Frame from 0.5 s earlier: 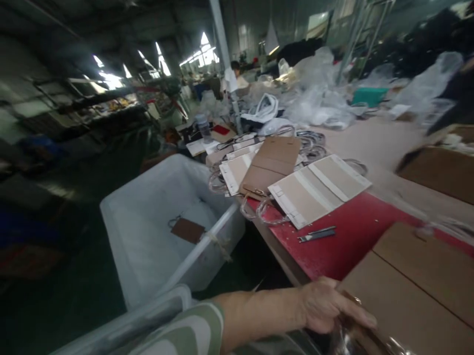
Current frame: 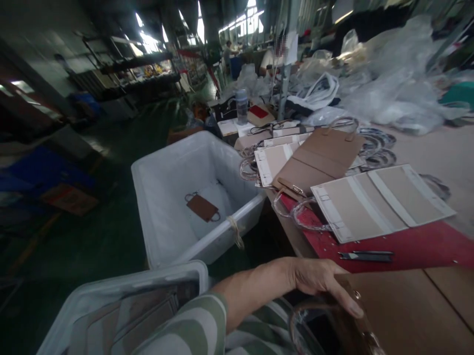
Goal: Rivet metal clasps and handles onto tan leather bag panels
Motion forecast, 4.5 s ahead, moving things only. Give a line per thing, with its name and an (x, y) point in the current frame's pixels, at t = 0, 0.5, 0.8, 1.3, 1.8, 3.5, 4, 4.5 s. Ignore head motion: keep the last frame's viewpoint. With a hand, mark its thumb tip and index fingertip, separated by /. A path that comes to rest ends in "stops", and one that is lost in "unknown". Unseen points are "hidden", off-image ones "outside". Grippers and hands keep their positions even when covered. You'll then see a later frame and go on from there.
tan leather bag panel with gold clasp: (415, 311) (377, 243) (321, 237) (307, 241) (300, 237) (346, 275) (241, 188) (205, 208)
left hand: (356, 318)/(368, 311) (303, 272)/(316, 262) (298, 266)/(307, 252) (307, 268)/(307, 253) (312, 269)/(311, 262) (292, 216)/(292, 213) (202, 169)/(202, 170) unknown

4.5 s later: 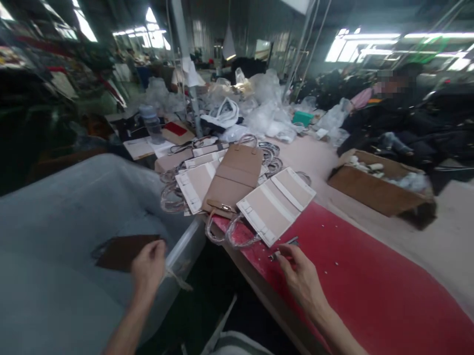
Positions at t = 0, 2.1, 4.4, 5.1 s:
tan leather bag panel with cream lining: (276, 204) hidden (469, 341) outside
pronged metal punch tool: hidden (290, 224) hidden (389, 318)

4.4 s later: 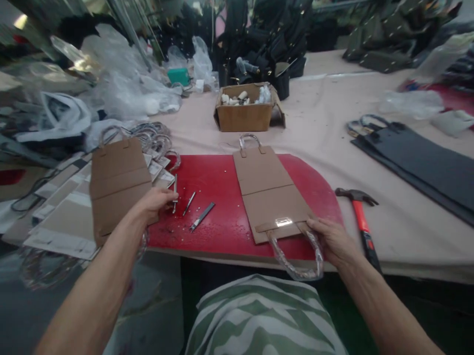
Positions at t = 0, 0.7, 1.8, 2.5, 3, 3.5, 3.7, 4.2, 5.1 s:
tan leather bag panel with cream lining: (270, 191) (276, 193) (278, 202) (271, 203) (271, 203) (268, 203) (267, 204) (267, 203) (261, 192)
pronged metal punch tool: hidden (243, 211) (241, 222) (234, 224) (233, 227) (236, 225) (235, 225) (237, 225) (244, 218)
right hand: (304, 223)/(305, 222) (326, 232)/(307, 225) (270, 257)/(266, 253) (263, 248)/(256, 242) (264, 248)/(257, 240) (261, 251)/(257, 255) (262, 256)/(264, 267) (260, 256)/(262, 264) (265, 245)/(255, 241)

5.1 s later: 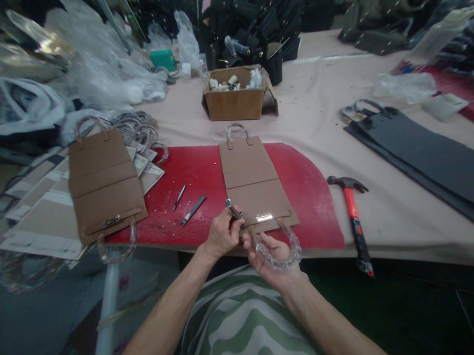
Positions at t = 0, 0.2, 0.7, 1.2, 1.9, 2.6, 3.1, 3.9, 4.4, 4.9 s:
pronged metal punch tool: (234, 211) (239, 216) (244, 216) (247, 215) (245, 216) (242, 220) (228, 209) (252, 191) stops
claw hammer with red and black handle: (353, 215) (353, 215) (355, 215) (374, 221) (347, 211) (327, 203) (331, 211) stops
left hand: (240, 219)/(241, 214) (243, 222)/(244, 216) (246, 224)/(249, 220) (245, 224)/(250, 219) (244, 224)/(248, 221) (244, 227)/(248, 221) (241, 215)/(242, 211) (264, 200)/(265, 198) stops
right hand: (258, 236)/(247, 233) (264, 254)/(252, 249) (351, 219)/(354, 215) (360, 200)/(362, 206) unknown

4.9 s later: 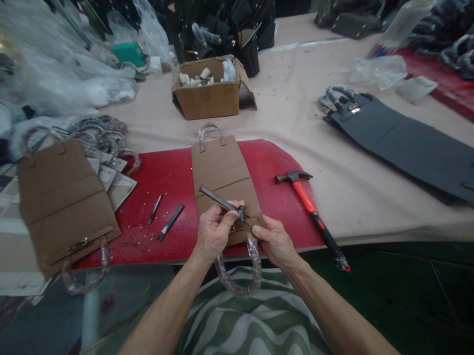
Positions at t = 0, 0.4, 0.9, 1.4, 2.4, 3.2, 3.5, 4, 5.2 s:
pronged metal punch tool: (221, 201) (220, 203) (226, 201) (230, 204) (251, 220) (251, 218) (251, 221) (251, 221) (135, 223)
claw hammer with red and black handle: (310, 208) (310, 208) (310, 208) (310, 208) (309, 205) (366, 195) (403, 227) (308, 210) (297, 210)
left hand: (237, 210)/(238, 205) (236, 210)/(237, 206) (240, 211)/(241, 206) (243, 214)/(246, 208) (250, 225)/(255, 220) (249, 226)/(252, 227) (249, 227)/(254, 227) (249, 227)/(254, 225) (205, 233)/(205, 230)
right hand: (253, 228)/(252, 228) (253, 229)/(254, 230) (252, 232)/(251, 235) (254, 231)/(253, 235) (299, 220)/(301, 218) (339, 213)/(341, 230) (361, 248)/(362, 259) (307, 212)/(313, 223) (243, 225)/(243, 227)

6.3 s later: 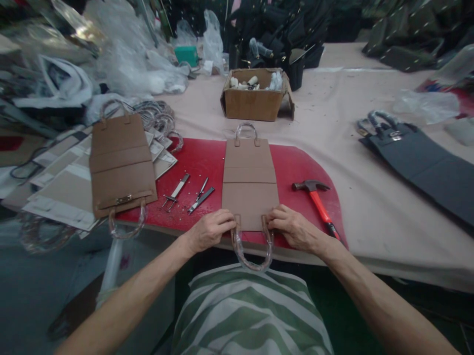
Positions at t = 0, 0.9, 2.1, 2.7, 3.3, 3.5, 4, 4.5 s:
tan leather bag panel with cream lining: (250, 183) (249, 183) (249, 183) (255, 196) (257, 199) (259, 197) stops
flat dark metal chisel: (201, 200) (201, 200) (201, 192) (231, 209) (242, 219) stops
left hand: (225, 224)/(235, 228) (179, 191)/(172, 194) (199, 201)/(191, 205) (236, 216)/(232, 215) (249, 225)/(247, 223) stops
right hand: (275, 223)/(268, 233) (260, 227)/(258, 220) (270, 231)/(278, 224) (278, 263)/(279, 263) (271, 262)/(263, 254) (265, 246)/(255, 259) (258, 245)/(254, 261) (256, 242)/(252, 261)

